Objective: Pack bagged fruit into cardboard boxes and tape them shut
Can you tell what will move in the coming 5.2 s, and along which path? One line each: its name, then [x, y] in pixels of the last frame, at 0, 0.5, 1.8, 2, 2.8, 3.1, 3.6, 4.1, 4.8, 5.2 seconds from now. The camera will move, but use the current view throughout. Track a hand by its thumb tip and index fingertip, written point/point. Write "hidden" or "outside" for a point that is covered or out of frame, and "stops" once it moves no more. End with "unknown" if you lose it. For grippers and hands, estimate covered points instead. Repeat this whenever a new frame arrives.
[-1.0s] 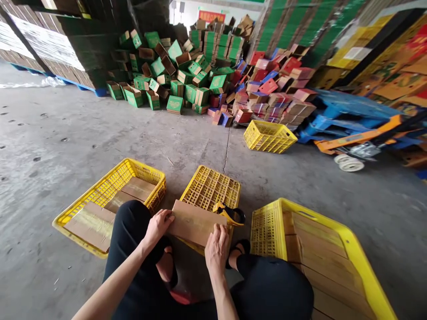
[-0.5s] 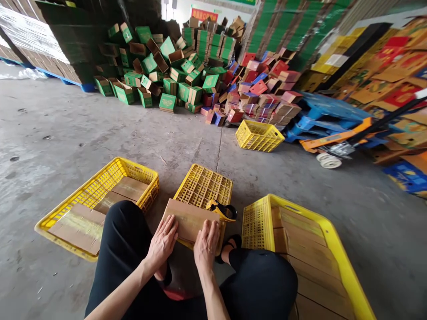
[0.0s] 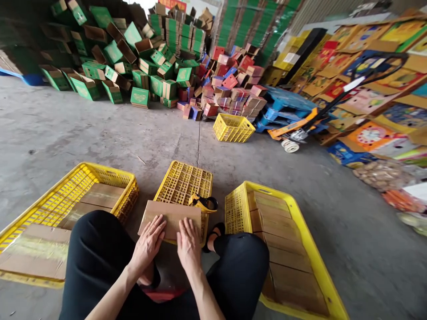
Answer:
taped brown cardboard box: [171, 221] [170, 222] [171, 219] [171, 218] [175, 220] [174, 221] [173, 222] [171, 222] [185, 223] [183, 225]
left hand: [162, 233]/[167, 221] [180, 234]/[186, 222] [193, 229]/[199, 217] [187, 227]/[190, 213] [158, 223]/[154, 207] [159, 223]/[159, 208] [158, 226]/[158, 211] [156, 222]/[150, 206] [163, 221]/[166, 208] [183, 239]/[192, 218]
right hand: [181, 232]/[180, 220] [189, 237]/[192, 224] unknown

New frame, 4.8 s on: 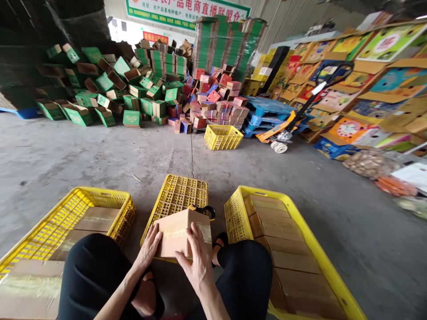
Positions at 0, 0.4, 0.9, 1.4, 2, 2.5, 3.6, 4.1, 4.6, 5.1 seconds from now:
taped brown cardboard box: [181, 235] [177, 235] [171, 231] [162, 229] [160, 227] [160, 228] [156, 225] [156, 225] [155, 228] [158, 227]
left hand: [159, 236]/[161, 222] [177, 249]/[185, 227] [154, 236]/[164, 224] [164, 235]/[167, 222] [185, 233]/[185, 219] [139, 256]/[144, 236] [140, 250]/[144, 239] [140, 249]/[144, 240] [147, 246]/[144, 225] [154, 247]/[156, 227]
right hand: [179, 250]/[187, 228] [174, 250]/[174, 238] [182, 238]/[178, 223] [177, 235]/[179, 219] [176, 237]/[167, 230] [179, 230]/[178, 219] [137, 222]/[139, 224] [142, 221]/[143, 225] [149, 225]/[137, 220] [167, 240]/[161, 227]

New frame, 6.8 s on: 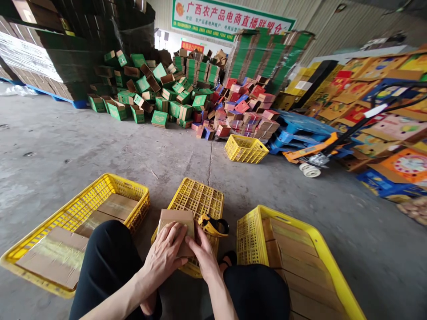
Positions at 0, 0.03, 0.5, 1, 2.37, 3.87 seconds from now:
taped brown cardboard box: [176, 233] [176, 233] [176, 234] [172, 236] [161, 242] [185, 247]
left hand: [188, 256]/[186, 227] [188, 256]/[186, 228] [185, 259]/[185, 233] [187, 259]/[185, 229] [151, 257]/[151, 230] [179, 252]/[185, 240]
right hand: [188, 235]/[191, 219] [188, 235]/[190, 219] [193, 218]/[191, 213] [191, 246]/[188, 232] unknown

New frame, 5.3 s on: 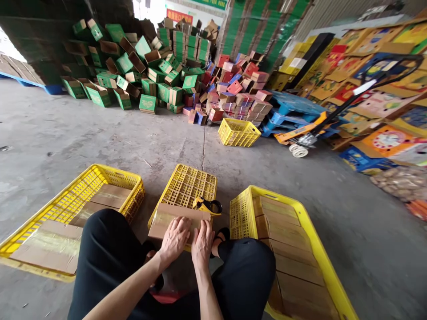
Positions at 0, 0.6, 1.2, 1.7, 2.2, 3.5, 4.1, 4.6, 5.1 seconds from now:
left hand: [186, 229]/[192, 220] [172, 225]/[177, 218] [160, 223]/[164, 214] [159, 228]/[161, 215] [173, 243]/[180, 230] [158, 238]/[164, 224] [171, 230]/[170, 218] [168, 232]/[167, 217] [155, 227]/[158, 218]
right hand: [197, 229]/[202, 219] [197, 228]/[201, 218] [186, 226]/[180, 216] [171, 228]/[165, 218] [201, 239]/[198, 228] [181, 237]/[176, 226] [183, 230]/[183, 218] [182, 230]/[183, 218] [168, 227]/[163, 217]

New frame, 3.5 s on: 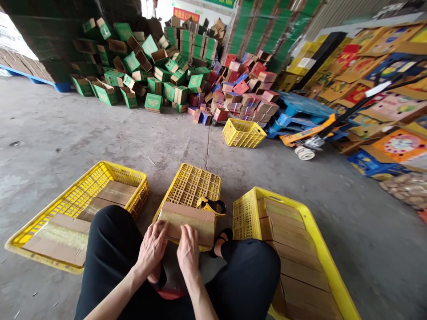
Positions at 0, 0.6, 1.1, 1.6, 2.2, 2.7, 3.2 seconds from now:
left hand: [163, 237]/[169, 223] [176, 229]/[175, 218] [173, 231]/[172, 216] [161, 226]/[164, 216] unknown
right hand: [186, 237]/[181, 225] [188, 229]/[188, 218] [187, 230]/[188, 218] [174, 226]/[168, 216] [175, 224]/[172, 213] [205, 233]/[210, 223] [207, 230]/[210, 226]

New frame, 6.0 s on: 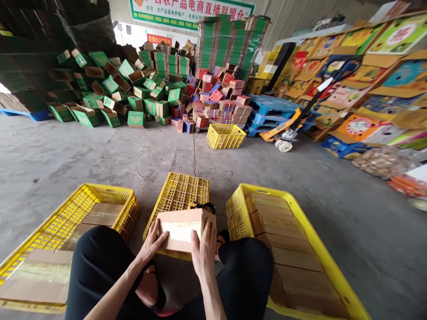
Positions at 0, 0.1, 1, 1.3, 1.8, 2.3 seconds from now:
taped brown cardboard box: [185, 231] [190, 233] [172, 226] [170, 224] stops
left hand: [163, 230]/[158, 218] [164, 230]/[163, 220] [161, 244]/[161, 214] [159, 241]/[162, 217] [160, 239]/[163, 218] [164, 240]/[164, 217]
right hand: [193, 230]/[206, 218] [189, 231]/[204, 217] [164, 240]/[158, 222] [164, 243]/[165, 225] [171, 237]/[176, 215] [173, 238]/[172, 220]

